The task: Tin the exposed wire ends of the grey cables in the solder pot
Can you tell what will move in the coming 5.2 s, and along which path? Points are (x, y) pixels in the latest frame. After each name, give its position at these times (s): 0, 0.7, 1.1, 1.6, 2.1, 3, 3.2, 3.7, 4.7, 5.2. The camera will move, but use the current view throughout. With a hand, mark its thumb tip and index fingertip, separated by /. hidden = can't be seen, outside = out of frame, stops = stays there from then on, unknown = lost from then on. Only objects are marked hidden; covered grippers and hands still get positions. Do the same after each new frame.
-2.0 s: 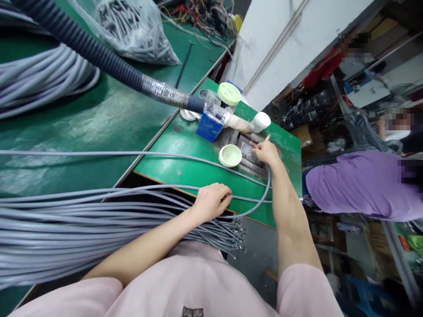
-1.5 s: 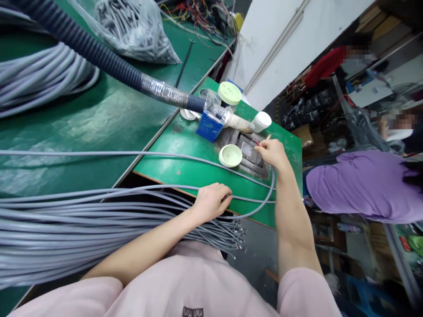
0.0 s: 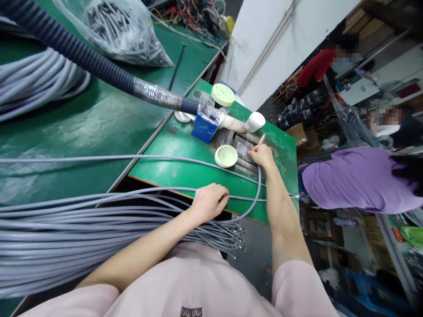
grey cable with stripped end: (252, 207) (252, 213) (246, 226) (244, 216) (232, 233) (227, 240) (224, 239) (221, 237) (268, 226) (254, 215)
left hand: (228, 196)/(227, 197) (232, 196)/(231, 195) (241, 201)/(239, 198) (243, 210)/(244, 208) (246, 217)/(241, 220) (241, 226)/(239, 227) (234, 223)/(233, 225) (230, 217)/(230, 218) (215, 200)/(217, 191) (214, 202)/(218, 192)
right hand: (250, 152)/(251, 155) (250, 176)/(254, 186) (240, 199)/(240, 208) (248, 212)/(246, 197) (245, 216)/(241, 209) (257, 199)/(261, 210) (252, 202)/(252, 205) (238, 203)/(237, 205) (259, 157)/(253, 152) (239, 149)/(233, 150)

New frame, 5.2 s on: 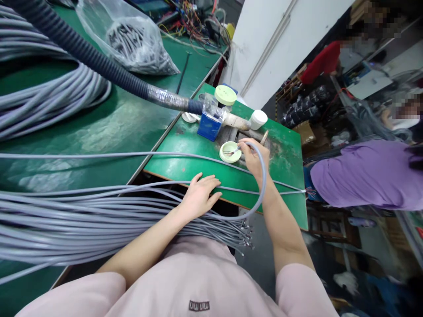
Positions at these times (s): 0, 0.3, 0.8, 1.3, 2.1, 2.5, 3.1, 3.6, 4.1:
grey cable with stripped end: (258, 204) (254, 202) (267, 201) (261, 180) (259, 180) (283, 197) (285, 212) (276, 239) (254, 248)
left hand: (220, 193)/(224, 185) (220, 193)/(223, 186) (220, 194)/(223, 186) (220, 190)/(222, 184) (228, 197)/(232, 191) (255, 254)/(266, 246) (250, 278)/(261, 246) (249, 215)/(253, 204) (243, 204)/(247, 204)
right hand: (241, 143)/(237, 144) (237, 143)/(233, 146) (255, 137)/(250, 138) (270, 129)/(265, 133) (265, 131)/(261, 134) (303, 139)/(292, 133) (324, 162)/(312, 151) (263, 210)/(264, 198) (244, 230)/(248, 220)

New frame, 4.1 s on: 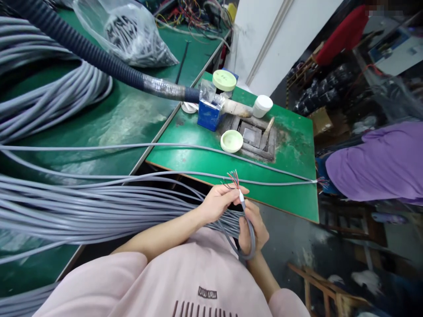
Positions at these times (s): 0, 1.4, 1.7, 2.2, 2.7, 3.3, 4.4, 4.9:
grey cable with stripped end: (252, 236) (240, 205) (241, 205) (241, 205) (274, 242) hidden hidden hidden
grey cable with stripped end: (192, 173) (192, 173) (192, 173) (192, 173) (204, 174) (262, 199) (246, 210) (249, 204)
left hand: (240, 191)/(247, 192) (240, 190)/(234, 204) (244, 191)/(238, 201) (243, 191)/(235, 200) (246, 189)/(248, 183) (253, 198)/(253, 198) (254, 201)/(245, 211) (230, 170)/(235, 177)
right hand: (244, 219)/(247, 209) (240, 205)/(233, 218) (241, 205)/(234, 217) (241, 205)/(234, 216) (289, 231)/(285, 241) (295, 205)/(285, 192) (246, 212)/(236, 217) (249, 206)/(241, 209)

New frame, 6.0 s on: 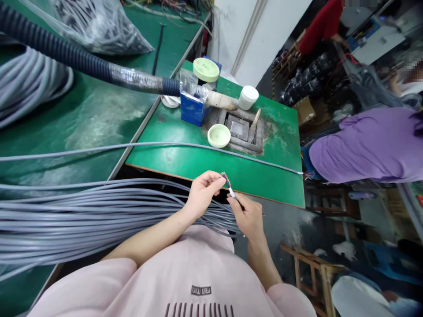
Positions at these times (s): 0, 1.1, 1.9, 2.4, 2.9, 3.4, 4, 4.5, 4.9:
grey cable with stripped end: (234, 196) (242, 191) (250, 191) (249, 188) (246, 187) (253, 185) stops
left hand: (225, 179)/(222, 183) (233, 187)/(229, 191) (221, 178)/(221, 180) (223, 181)/(225, 183) stops
right hand: (230, 198)/(225, 196) (237, 189)/(231, 189) (234, 134)/(238, 145) (224, 131)/(226, 137) (219, 132)/(220, 133) (242, 122)/(244, 128) (245, 125)/(246, 128) stops

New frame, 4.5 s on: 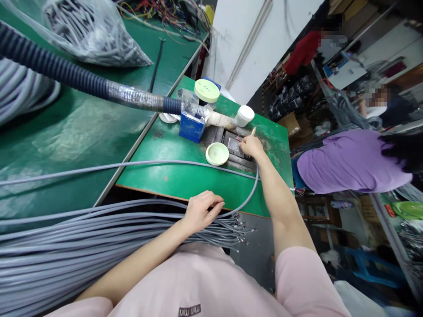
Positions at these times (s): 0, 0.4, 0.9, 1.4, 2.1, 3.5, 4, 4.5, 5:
grey cable with stripped end: (249, 200) (251, 200) (246, 221) (245, 216) (241, 213) (238, 215) (238, 217) (232, 208) (234, 212)
left hand: (222, 203)/(223, 204) (222, 203)/(223, 204) (227, 205)/(226, 207) (241, 216)/(237, 207) (236, 212)/(232, 207) (231, 204)/(229, 201) (232, 203)/(228, 203) (224, 192)/(220, 194) (230, 189)/(224, 194)
right hand: (240, 144)/(241, 145) (243, 144)/(243, 147) (242, 192)/(240, 199) (240, 202)/(233, 205) (235, 202)/(229, 206) (232, 203)/(229, 211) (231, 203)/(229, 212) (231, 209)/(223, 210) (233, 212)/(225, 215)

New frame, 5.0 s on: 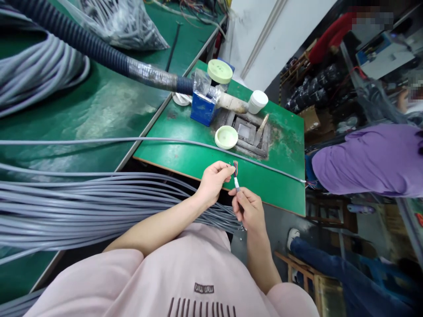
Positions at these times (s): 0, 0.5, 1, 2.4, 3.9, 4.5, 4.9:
grey cable with stripped end: (238, 190) (241, 189) (243, 213) (223, 205) (257, 190) (264, 180) (255, 170)
left hand: (236, 167)/(230, 173) (239, 180)/(238, 171) (247, 198)/(248, 204) (224, 173)/(227, 179) (220, 182)/(222, 179) stops
right hand: (238, 191)/(229, 194) (240, 189)/(233, 195) (248, 183)/(244, 186) (235, 195)/(227, 189) (240, 126)/(235, 127) (269, 112)/(262, 115) (268, 112)/(263, 116)

